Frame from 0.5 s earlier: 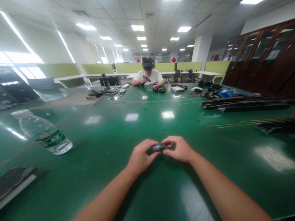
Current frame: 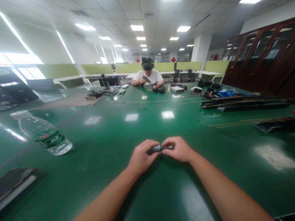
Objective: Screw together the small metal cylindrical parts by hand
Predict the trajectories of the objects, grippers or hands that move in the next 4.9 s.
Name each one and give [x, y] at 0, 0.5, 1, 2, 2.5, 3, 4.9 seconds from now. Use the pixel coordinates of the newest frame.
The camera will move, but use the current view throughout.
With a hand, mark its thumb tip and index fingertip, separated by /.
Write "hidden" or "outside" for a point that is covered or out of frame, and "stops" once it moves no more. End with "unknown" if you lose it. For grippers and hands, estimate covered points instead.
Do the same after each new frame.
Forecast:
small metal cylindrical part with a dark shaft: [158, 149] [157, 148] [156, 147] [141, 139] [101, 163] [12, 218] [110, 158]
left hand: [159, 152]/[160, 146] [158, 151]/[159, 146] [156, 150]/[157, 144] [146, 140]/[142, 135] unknown
right hand: [163, 152]/[162, 149] [164, 150]/[162, 148] [165, 149]/[164, 147] [170, 144]/[170, 142] [170, 146]/[169, 145] [170, 150]/[171, 149] [168, 152]/[167, 149]

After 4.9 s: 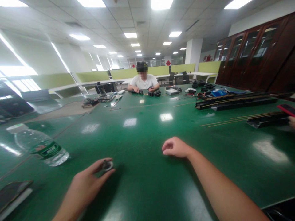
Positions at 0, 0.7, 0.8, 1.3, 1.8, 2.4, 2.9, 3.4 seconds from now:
small metal cylindrical part with a dark shaft: [107, 165] [156, 148] [154, 149] [156, 150] [155, 152] [154, 152] [152, 151] [151, 150]
left hand: [122, 167]/[120, 159] [161, 154]/[160, 145] [160, 153]/[158, 145] [156, 153]/[158, 146] [157, 154]/[158, 150] [156, 154]/[157, 150] [155, 153]/[156, 149] [154, 153]/[154, 147]

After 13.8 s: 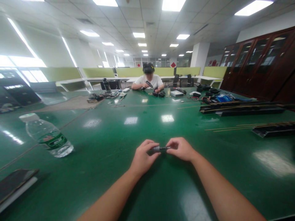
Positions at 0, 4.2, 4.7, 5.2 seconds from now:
right hand: [168, 151]/[167, 149] [171, 151]/[170, 150] [173, 154]/[170, 151] [167, 157]/[168, 152]

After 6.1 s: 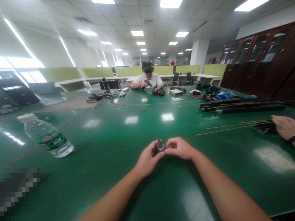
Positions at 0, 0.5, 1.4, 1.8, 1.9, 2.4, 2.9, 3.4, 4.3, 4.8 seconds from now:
small metal cylindrical part with a dark shaft: [160, 145] [157, 146] [159, 148] [159, 148] [159, 148] [157, 147] [157, 146] [156, 144] [123, 140] hidden
left hand: [164, 153]/[163, 142] [159, 149]/[161, 140] [160, 153]/[161, 147] [159, 152]/[161, 145] [159, 152]/[161, 145] [158, 151]/[159, 144] [157, 150]/[158, 143] [156, 149]/[158, 142] [128, 144]/[125, 138] unknown
right hand: [165, 153]/[167, 151] [165, 153]/[167, 151] [165, 152]/[163, 148] [165, 151]/[164, 148] [165, 150]/[164, 148] [167, 149]/[165, 148] [168, 148]/[167, 147] [169, 147]/[168, 146] [171, 153]/[171, 149] [172, 156]/[172, 152]

